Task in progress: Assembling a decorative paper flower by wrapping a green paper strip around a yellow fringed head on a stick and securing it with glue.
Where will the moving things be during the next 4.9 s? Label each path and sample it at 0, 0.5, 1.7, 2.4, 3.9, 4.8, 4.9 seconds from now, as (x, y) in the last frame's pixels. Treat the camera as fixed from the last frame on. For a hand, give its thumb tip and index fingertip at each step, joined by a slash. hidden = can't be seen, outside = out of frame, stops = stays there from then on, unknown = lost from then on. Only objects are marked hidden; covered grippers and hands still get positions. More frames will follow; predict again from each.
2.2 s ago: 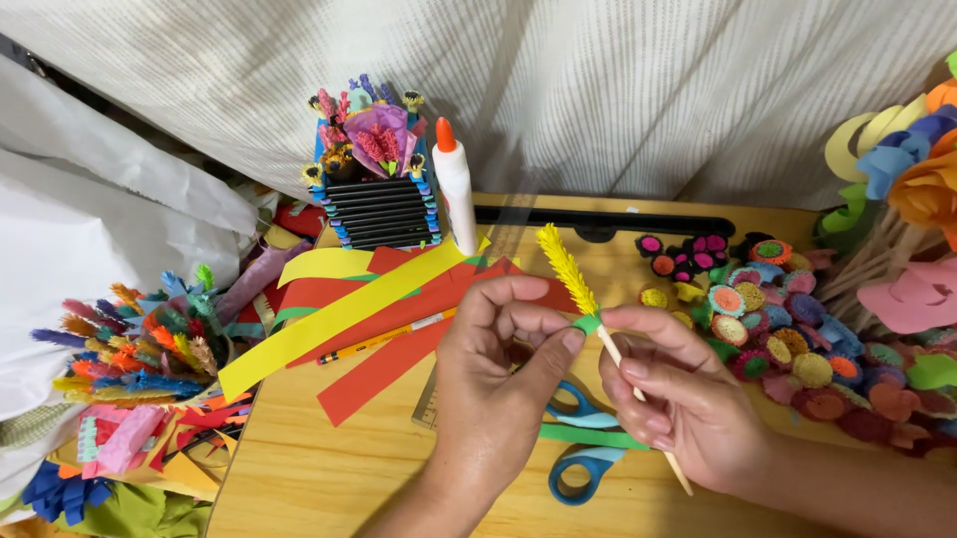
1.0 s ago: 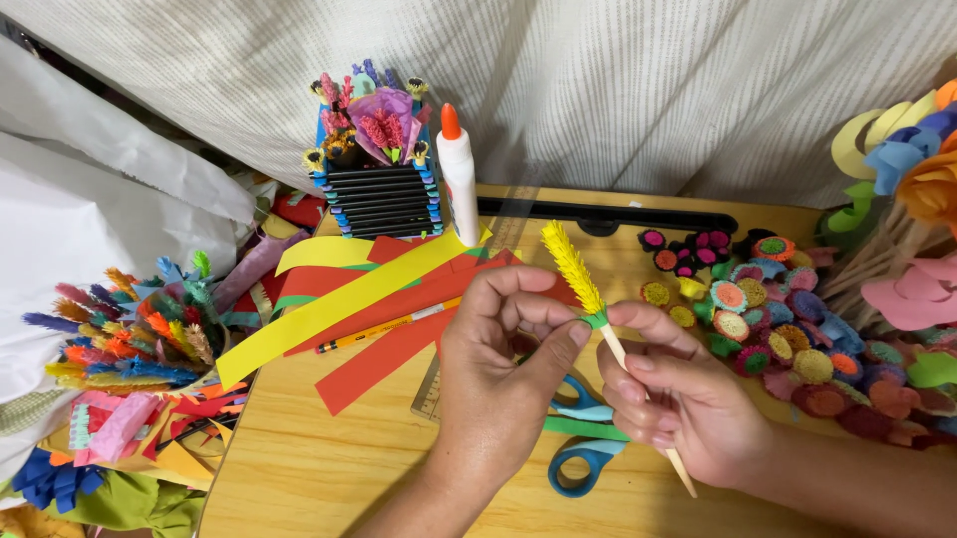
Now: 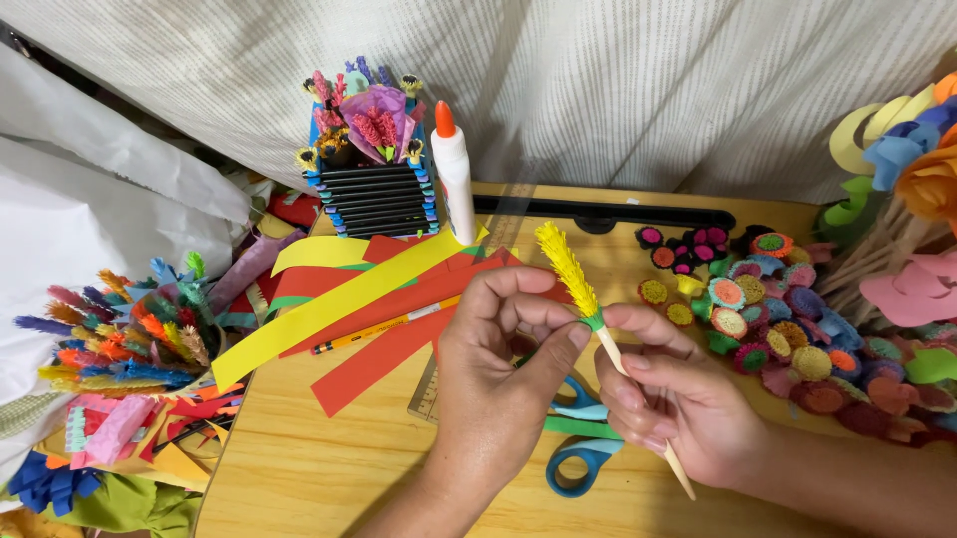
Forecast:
green paper strip: (588, 321) (527, 357) stops

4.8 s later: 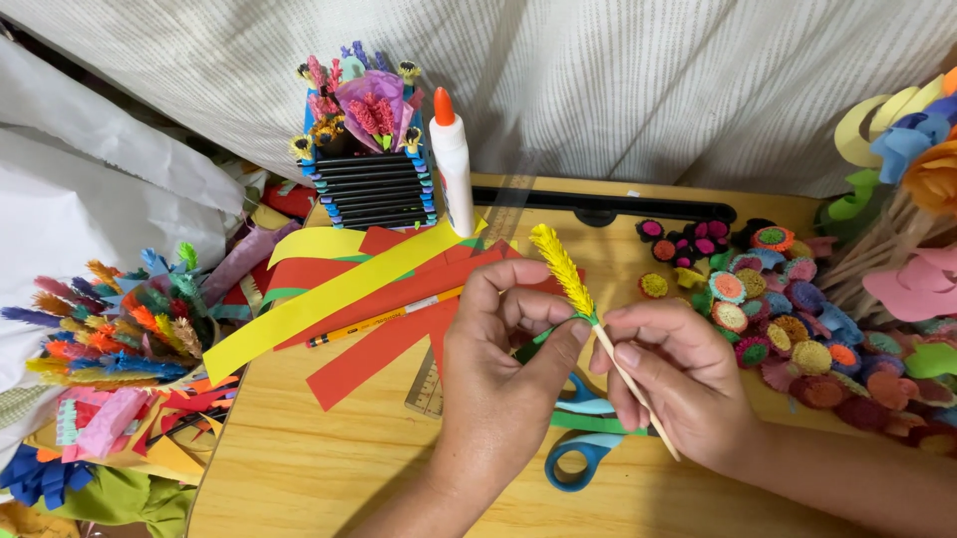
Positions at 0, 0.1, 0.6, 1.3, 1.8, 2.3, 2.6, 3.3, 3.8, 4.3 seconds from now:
green paper strip: (528, 351) (529, 350) (531, 351) (551, 335) (550, 338) (549, 341) (549, 342) stops
left hand: (580, 323)/(547, 277) (579, 323)/(547, 279) (583, 323)/(550, 279) (593, 322)/(594, 331) (593, 324)/(595, 335) (594, 325)/(596, 342) stops
right hand: (624, 356)/(611, 324) (625, 355)/(611, 330) (629, 353)/(606, 325) (633, 347)/(614, 308) (635, 349)/(617, 311) (638, 352)/(623, 319) (638, 351)/(620, 318) (621, 358)/(620, 320) (623, 352)/(622, 302) (627, 353)/(630, 318)

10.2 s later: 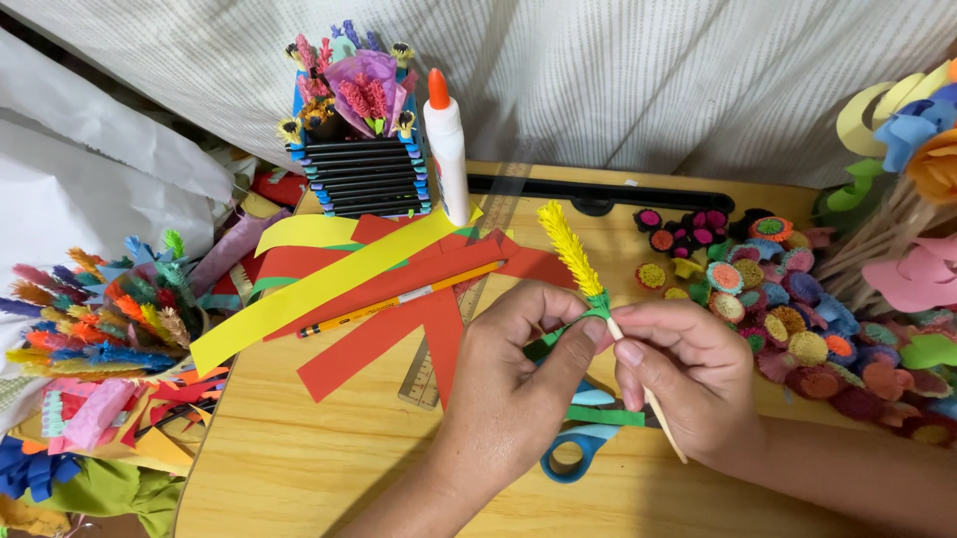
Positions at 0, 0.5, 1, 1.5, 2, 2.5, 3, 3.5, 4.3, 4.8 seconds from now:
right hand: (625, 349)/(619, 318) (627, 348)/(619, 316) (621, 351)/(616, 313) (622, 339)/(609, 307) (605, 357)/(614, 311) (614, 346)/(615, 305) (619, 348)/(613, 306) stops

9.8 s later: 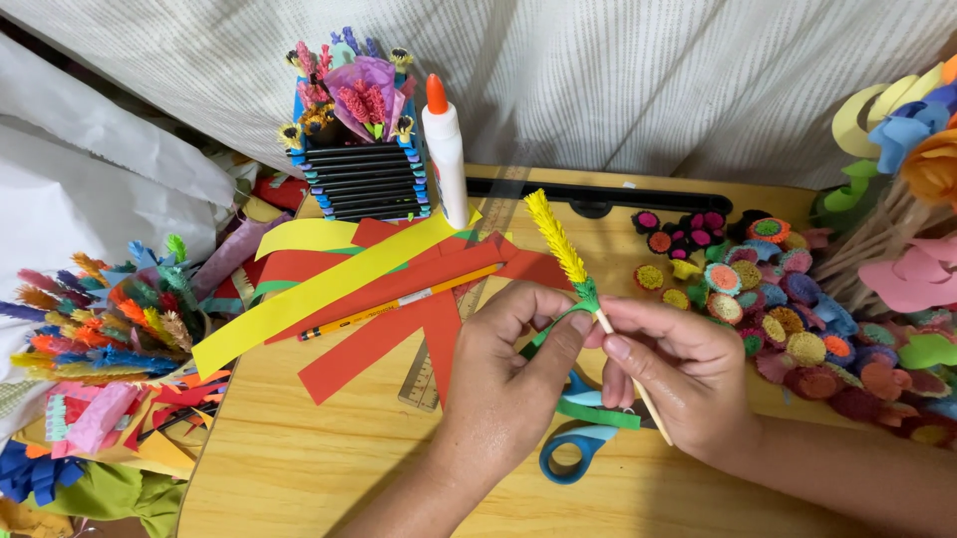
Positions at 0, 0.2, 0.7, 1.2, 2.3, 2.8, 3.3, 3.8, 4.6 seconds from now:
right hand: (614, 348)/(605, 300) (616, 347)/(605, 306) (604, 361)/(604, 308) (615, 346)/(608, 294) (615, 347)/(604, 308) (607, 349)/(602, 307) (606, 353)/(606, 301) (609, 349)/(603, 299) (596, 361)/(595, 304)

